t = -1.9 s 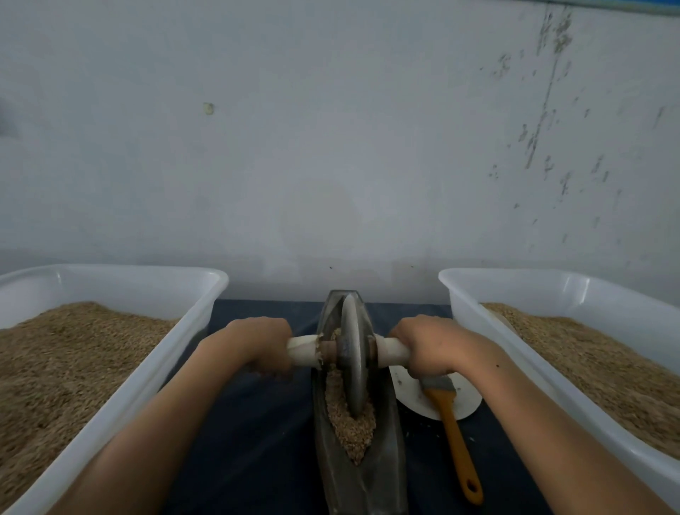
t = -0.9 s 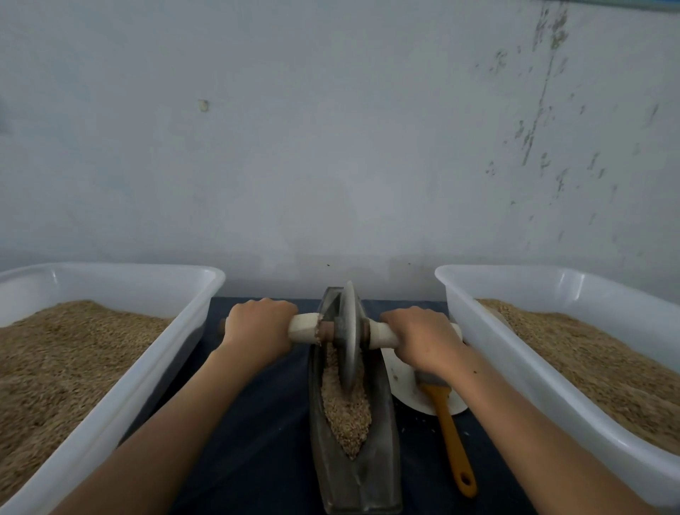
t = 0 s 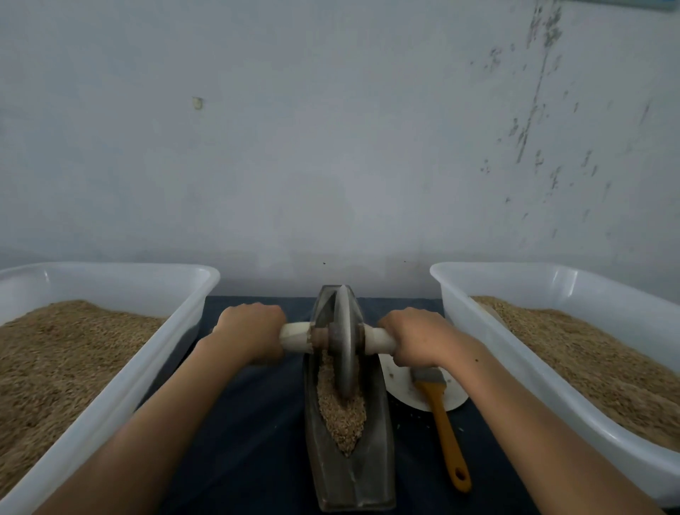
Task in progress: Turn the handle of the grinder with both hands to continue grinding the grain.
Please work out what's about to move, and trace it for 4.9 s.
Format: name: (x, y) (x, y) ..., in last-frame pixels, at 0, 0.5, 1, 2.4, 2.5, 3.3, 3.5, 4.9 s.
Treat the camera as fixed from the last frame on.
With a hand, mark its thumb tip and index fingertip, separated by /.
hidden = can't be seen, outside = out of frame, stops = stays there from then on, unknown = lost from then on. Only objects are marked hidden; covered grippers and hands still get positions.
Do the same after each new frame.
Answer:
left hand: (279, 348)/(280, 328) (281, 333)/(283, 320) (279, 354)/(280, 332) (277, 350)/(280, 330) (280, 337)/(283, 323) (284, 328)/(285, 318) (282, 351)/(283, 330) (281, 349)/(279, 327)
right hand: (393, 354)/(380, 340) (389, 337)/(374, 327) (391, 354)/(375, 339) (390, 352)/(371, 335) (389, 342)/(371, 329) (387, 333)/(373, 325) (389, 347)/(375, 336) (391, 352)/(378, 340)

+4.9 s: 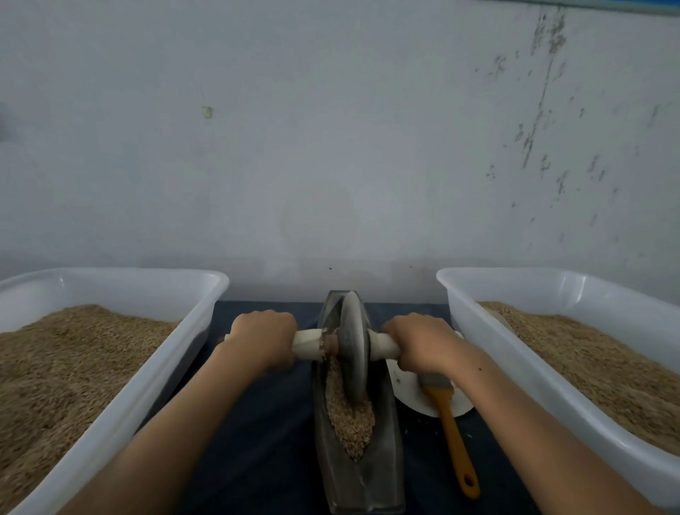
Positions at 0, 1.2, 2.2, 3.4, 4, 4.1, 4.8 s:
left hand: (288, 354)/(287, 332) (289, 336)/(289, 325) (288, 369)/(285, 344) (293, 336)/(293, 323) stops
right hand: (398, 357)/(385, 346) (392, 339)/(379, 326) (399, 364)/(386, 350) (393, 344)/(378, 334) (393, 335)/(381, 329) (394, 339)/(382, 333) (394, 344)/(382, 333)

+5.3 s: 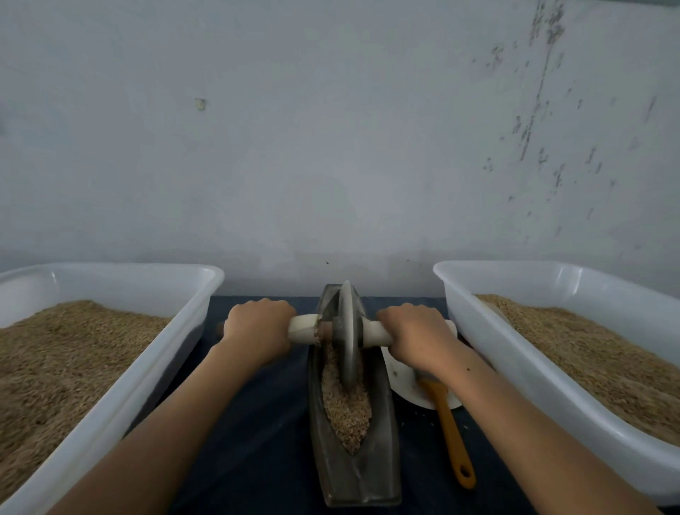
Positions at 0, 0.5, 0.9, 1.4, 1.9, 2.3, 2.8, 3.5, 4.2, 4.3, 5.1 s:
left hand: (286, 334)/(288, 321) (281, 366)/(281, 344) (286, 325)/(290, 317) (282, 354)/(282, 332) (281, 351)/(279, 332) (282, 346)/(282, 327) (278, 362)/(276, 339) (283, 328)/(283, 315) (287, 329)/(285, 319) (287, 333)/(284, 320) (289, 324)/(288, 315)
right hand: (390, 337)/(380, 328) (394, 355)/(382, 342) (391, 330)/(383, 320) (397, 355)/(389, 340) (395, 353)/(387, 338) (397, 352)/(386, 337) (396, 361)/(385, 342) (393, 336)/(385, 329) (390, 326)/(382, 320) stops

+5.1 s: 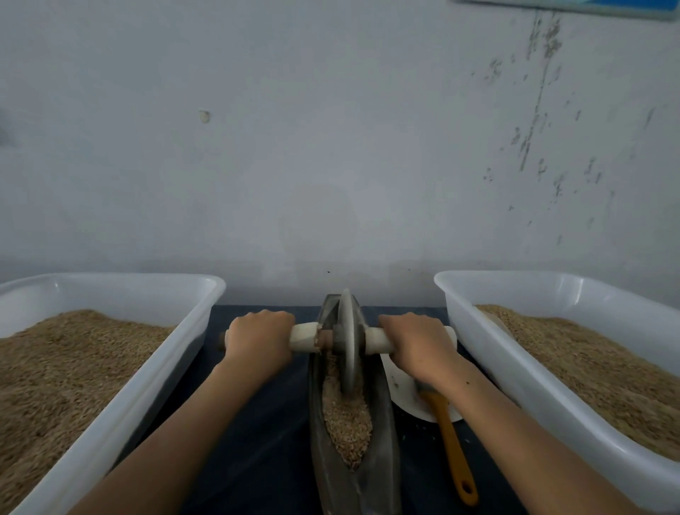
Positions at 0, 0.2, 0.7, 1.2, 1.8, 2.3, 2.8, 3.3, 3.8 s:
metal grinding wheel with white-wrapped axle handles: (347, 339) (346, 351) (344, 340) (351, 357) (350, 346) (348, 349) (351, 358) (350, 339) (352, 358)
left hand: (289, 335)/(289, 325) (285, 366)/(283, 344) (286, 342)/(287, 331) (284, 376)/(286, 350) (289, 350)/(290, 333) (288, 359)/(289, 339) (285, 380)/(281, 355) (295, 338)/(291, 325) (284, 376)/(282, 353)
right hand: (392, 341)/(380, 333) (396, 362)/(385, 346) (389, 339)/(380, 332) (400, 379)/(385, 359) (395, 355)/(380, 343) (393, 360)/(379, 346) (400, 381)/(387, 363) (392, 343)/(383, 339) (402, 380)/(387, 364)

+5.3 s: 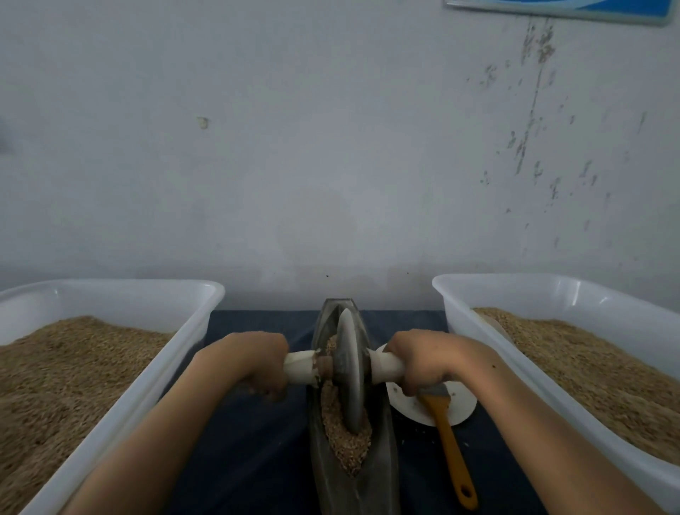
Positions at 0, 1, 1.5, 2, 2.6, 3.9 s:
metal grinding wheel with white-wrapped axle handles: (350, 367) (348, 359) (346, 360) (349, 343) (345, 359) (347, 358)
left hand: (279, 394)/(277, 379) (282, 375)/(281, 350) (281, 382)/(280, 359) (288, 340)/(289, 330) (282, 376)/(281, 354) (282, 373)/(279, 347)
right hand: (404, 388)/(388, 370) (399, 376)/(387, 361) (398, 375)/(385, 357) (391, 349)/(378, 341) (395, 368)/(383, 355) (398, 370)/(385, 356)

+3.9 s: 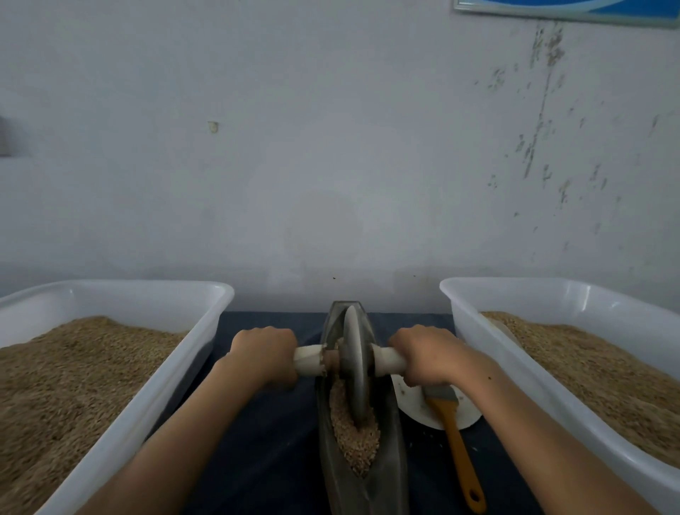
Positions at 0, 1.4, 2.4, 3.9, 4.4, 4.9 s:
metal grinding wheel with white-wrapped axle handles: (355, 360) (356, 346) (352, 357) (352, 349) (355, 355) (353, 362)
left hand: (290, 375)/(287, 349) (303, 339)/(303, 330) (295, 375)/(292, 351) (298, 355)/(297, 339) (295, 365)/(297, 347) (293, 383)/(291, 355)
right hand: (405, 373)/(393, 359) (400, 349)/(387, 342) (403, 363)/(390, 351) (397, 353)/(385, 343) (400, 361)/(386, 349) (404, 373)/(392, 359)

